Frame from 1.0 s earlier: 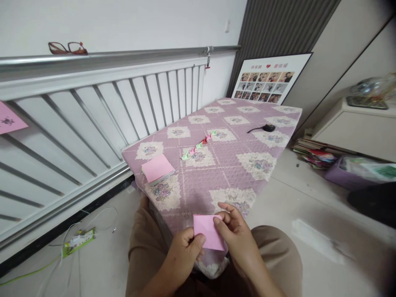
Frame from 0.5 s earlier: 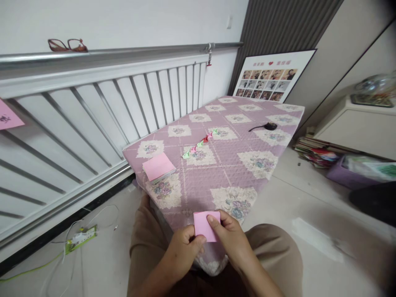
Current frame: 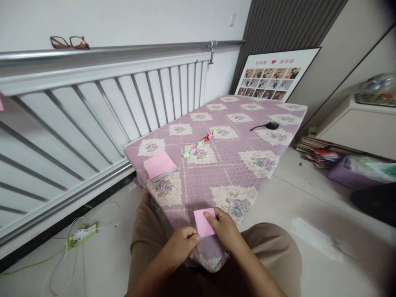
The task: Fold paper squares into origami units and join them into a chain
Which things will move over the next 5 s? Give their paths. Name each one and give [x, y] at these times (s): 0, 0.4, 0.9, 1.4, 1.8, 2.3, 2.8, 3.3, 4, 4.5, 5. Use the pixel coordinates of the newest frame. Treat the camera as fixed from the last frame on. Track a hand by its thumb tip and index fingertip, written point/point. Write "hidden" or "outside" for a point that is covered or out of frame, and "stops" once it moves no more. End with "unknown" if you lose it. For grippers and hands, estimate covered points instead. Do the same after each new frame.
left hand: [198, 235]/[199, 241] [201, 236]/[205, 233] [203, 244]/[206, 231] [203, 254]/[205, 231] [203, 262]/[206, 232] [202, 261]/[206, 234] [201, 262]/[206, 232] [198, 248]/[197, 224] [199, 219]/[200, 209] [199, 219]/[201, 210] [198, 219]/[199, 213]
right hand: [206, 213]/[208, 220] [202, 213]/[206, 220] [211, 211]/[209, 210] [211, 235]/[204, 227] [221, 242]/[215, 227] [197, 245]/[195, 216] [214, 226]/[213, 212] [206, 227]/[205, 225] [207, 224]/[213, 206] [208, 225]/[210, 208] [208, 225]/[210, 219]

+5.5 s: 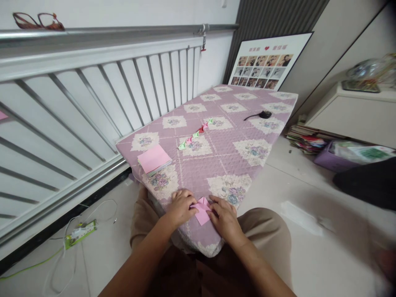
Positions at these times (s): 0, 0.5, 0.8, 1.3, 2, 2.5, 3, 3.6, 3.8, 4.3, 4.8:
left hand: [197, 209]/[196, 206] [196, 209]/[196, 211] [194, 211]/[194, 212] [194, 212]/[194, 211] [194, 222]/[199, 213] [190, 221]/[194, 210] [190, 220]/[195, 209] [193, 220]/[196, 207] [209, 245]/[207, 217] [205, 247]/[206, 220] [204, 246]/[205, 219]
right hand: [210, 211]/[209, 211] [210, 213]/[211, 217] [211, 215]/[209, 215] [211, 217]/[208, 215] [209, 222]/[203, 215] [207, 234]/[201, 216] [209, 235]/[204, 218] [209, 234]/[204, 217] [210, 235]/[204, 218] [209, 207]/[207, 198] [207, 210]/[207, 211]

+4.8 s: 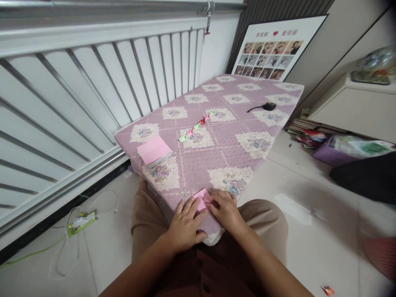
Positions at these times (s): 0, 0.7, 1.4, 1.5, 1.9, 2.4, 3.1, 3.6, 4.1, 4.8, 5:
left hand: [205, 236]/[207, 210] [206, 236]/[207, 209] [207, 237]/[207, 210] [206, 238]/[206, 210] [196, 202]/[199, 196] [201, 202]/[199, 197] [197, 198]/[197, 195] [197, 209]/[195, 210] [193, 210]/[191, 213] [192, 206]/[188, 210] [192, 206]/[188, 210]
right hand: [209, 201]/[209, 202] [212, 212]/[205, 206] [213, 204]/[213, 201] [209, 202]/[213, 197] [208, 202]/[212, 194] [209, 202]/[211, 194] [204, 198]/[207, 202] [204, 207]/[204, 209] [208, 209]/[209, 210] [207, 202]/[212, 209] [206, 202]/[212, 209]

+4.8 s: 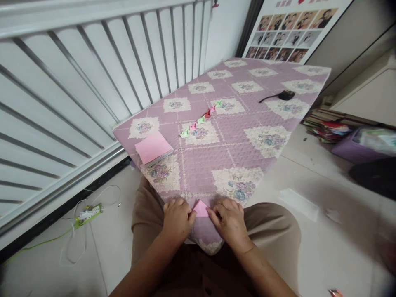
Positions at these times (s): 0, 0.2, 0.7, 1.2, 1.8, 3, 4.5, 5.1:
left hand: [193, 211]/[189, 215] [193, 211]/[189, 215] [192, 211]/[189, 215] [190, 212]/[190, 211] [200, 231]/[202, 216] [196, 233]/[199, 219] [195, 217]/[200, 209] [197, 222]/[197, 222]
right hand: [209, 208]/[215, 215] [209, 208]/[215, 216] [207, 222]/[200, 212] [200, 227]/[196, 214] [205, 224]/[197, 212] [203, 214]/[197, 212] [202, 208]/[202, 213] [205, 212]/[204, 214]

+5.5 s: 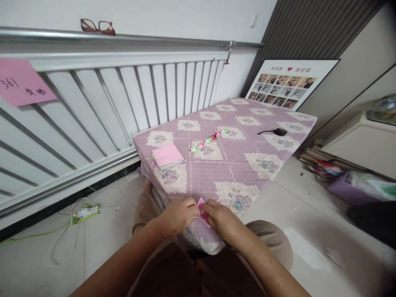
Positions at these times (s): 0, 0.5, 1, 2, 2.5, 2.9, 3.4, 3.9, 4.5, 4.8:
left hand: [197, 214]/[196, 218] [194, 215]/[191, 215] [202, 209]/[201, 204] [201, 219]/[204, 217] [199, 217]/[201, 221] [198, 208]/[201, 206] [200, 207]/[201, 208] [200, 209]/[200, 210] [199, 210]/[198, 213] [196, 215]/[196, 216]
right hand: [207, 213]/[203, 218] [204, 215]/[207, 223] [204, 207]/[206, 214] [207, 201]/[209, 208] [206, 198]/[209, 206] [205, 204]/[206, 209] [210, 211]/[207, 209] [208, 211]/[210, 211] [210, 212]/[210, 216] [211, 215]/[209, 218]

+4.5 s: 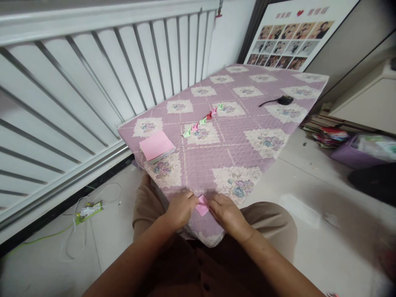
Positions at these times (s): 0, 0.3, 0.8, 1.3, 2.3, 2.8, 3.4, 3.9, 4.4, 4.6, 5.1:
left hand: [196, 203]/[195, 205] [193, 208]/[194, 209] [195, 213]/[198, 208] [195, 222]/[202, 210] [199, 207]/[197, 202] [198, 209]/[197, 209] [199, 208]/[198, 209] [194, 213]/[194, 216] [195, 209]/[192, 214] [195, 209]/[192, 213] [197, 209]/[196, 209]
right hand: [208, 205]/[208, 208] [209, 208]/[208, 210] [211, 214]/[205, 209] [209, 219]/[200, 210] [206, 207]/[207, 196] [207, 209]/[207, 208] [208, 208]/[205, 210] [209, 213]/[209, 214] [207, 206]/[210, 211] stops

